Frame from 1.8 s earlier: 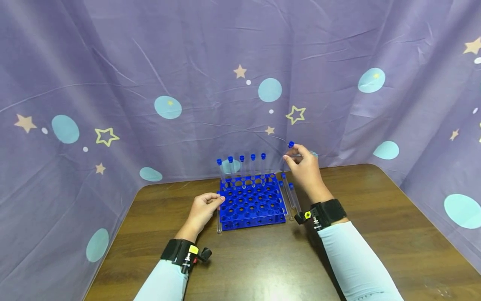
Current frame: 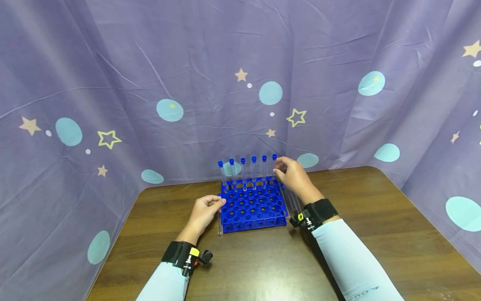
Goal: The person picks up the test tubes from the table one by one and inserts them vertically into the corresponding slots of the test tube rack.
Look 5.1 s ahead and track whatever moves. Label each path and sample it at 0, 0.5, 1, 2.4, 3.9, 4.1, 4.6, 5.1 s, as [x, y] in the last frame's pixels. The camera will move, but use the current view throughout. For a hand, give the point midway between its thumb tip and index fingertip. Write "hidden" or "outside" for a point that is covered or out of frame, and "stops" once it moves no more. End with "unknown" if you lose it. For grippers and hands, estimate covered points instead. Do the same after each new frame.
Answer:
clear test tube with blue cap: [220, 217] [220, 217] [220, 217] [220, 217] [214, 216] [214, 215] [212, 212] [209, 203]
left hand: [219, 201] [219, 202] [219, 201] [212, 199] [210, 204] [209, 206] [207, 201] [204, 192]
right hand: [269, 166] [278, 170] [276, 177] [271, 188] stops

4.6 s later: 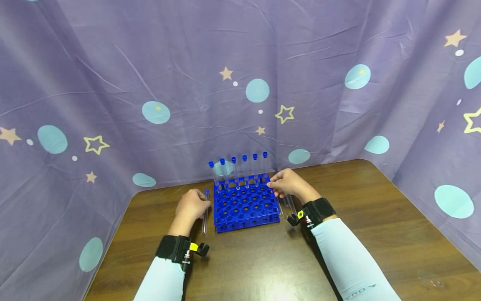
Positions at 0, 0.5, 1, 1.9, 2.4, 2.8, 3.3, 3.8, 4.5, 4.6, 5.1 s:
clear test tube with blue cap: [205, 212] [202, 204] [201, 192] [208, 176] [214, 181] [216, 184] stops
left hand: [200, 202] [196, 193] [194, 181] [200, 170] [207, 175] [209, 177] [209, 180] [211, 184] [211, 184] [211, 185] [207, 189]

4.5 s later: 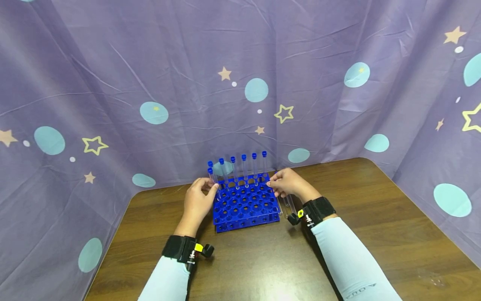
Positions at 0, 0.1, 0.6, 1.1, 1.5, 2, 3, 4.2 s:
left hand: [210, 185] [210, 185] [207, 189] [206, 196] [208, 200] stops
right hand: [263, 186] [262, 186] [262, 185] [262, 185] [263, 185] [263, 185] [282, 185] [284, 191]

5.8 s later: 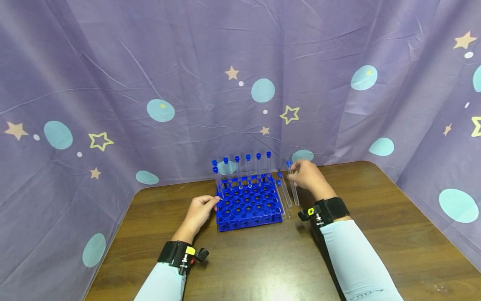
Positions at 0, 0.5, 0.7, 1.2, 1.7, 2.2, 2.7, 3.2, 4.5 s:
clear test tube with blue cap: [293, 184] [290, 175] [289, 171] [287, 167] [283, 164] [275, 159] [245, 165] [230, 171] [229, 181]
right hand: [284, 174] [284, 166] [283, 163] [282, 159] [280, 156] [271, 153] [240, 158] [224, 164] [222, 180]

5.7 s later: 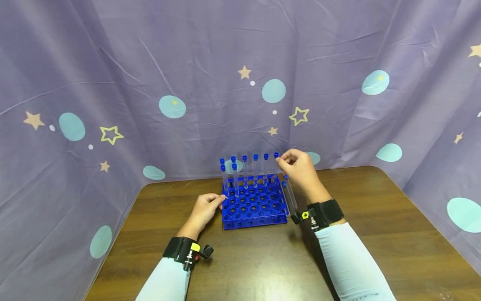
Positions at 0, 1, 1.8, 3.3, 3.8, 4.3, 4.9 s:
clear test tube with blue cap: [291, 191] [291, 191] [291, 191] [297, 192] [298, 192] [297, 187] [298, 180]
right hand: [273, 162] [288, 175] [286, 183] [287, 189] [289, 186] [289, 180] [291, 173]

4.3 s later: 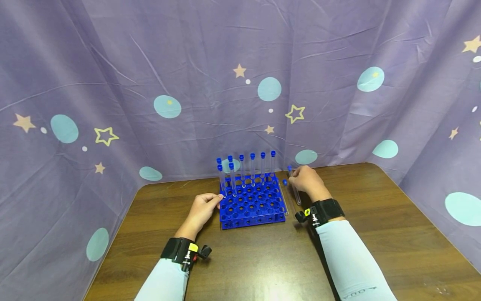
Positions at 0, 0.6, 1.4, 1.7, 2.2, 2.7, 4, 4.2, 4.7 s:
clear test tube with blue cap: [295, 186] [295, 178] [292, 163] [293, 157] [290, 149] [266, 156] [245, 175] [244, 177] [244, 179]
right hand: [287, 179] [288, 171] [290, 157] [290, 152] [286, 145] [263, 154] [239, 171] [238, 173] [237, 175]

